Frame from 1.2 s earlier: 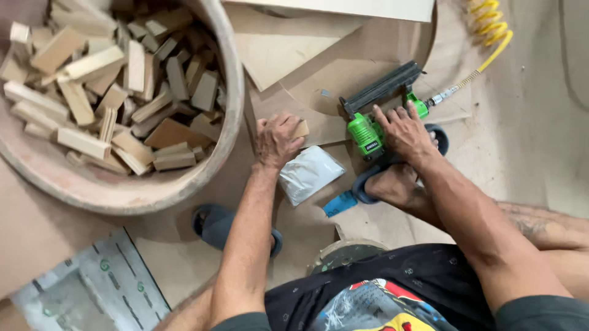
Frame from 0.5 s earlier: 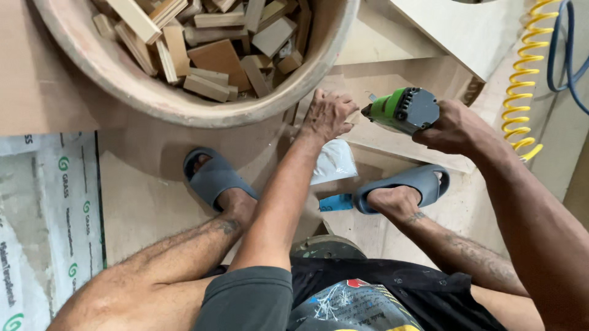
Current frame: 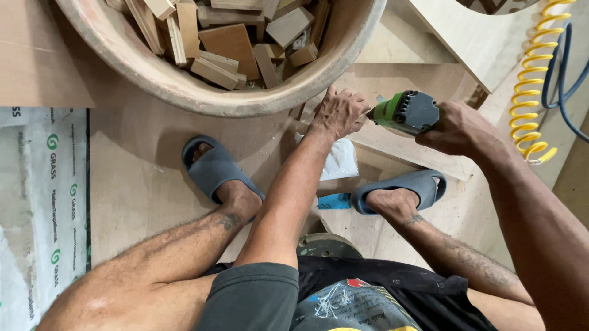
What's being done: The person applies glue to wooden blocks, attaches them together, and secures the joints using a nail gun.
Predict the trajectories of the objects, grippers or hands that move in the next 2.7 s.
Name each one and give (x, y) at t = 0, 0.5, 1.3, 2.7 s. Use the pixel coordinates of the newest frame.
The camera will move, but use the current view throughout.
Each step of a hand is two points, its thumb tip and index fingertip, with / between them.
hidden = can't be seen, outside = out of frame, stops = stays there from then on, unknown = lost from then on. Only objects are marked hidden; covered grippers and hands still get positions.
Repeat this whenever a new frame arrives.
green pneumatic nail gun: (409, 112) (403, 115) (404, 117) (480, 157)
small wooden block assembly: (361, 117) (361, 117) (361, 115) (384, 133)
left hand: (361, 126)/(364, 112) (360, 126)/(364, 111) (360, 126)/(362, 113) (391, 134)/(388, 112)
right hand: (424, 140)/(437, 135) (424, 136)/(430, 129) (423, 139)/(434, 138) (418, 140)/(423, 126)

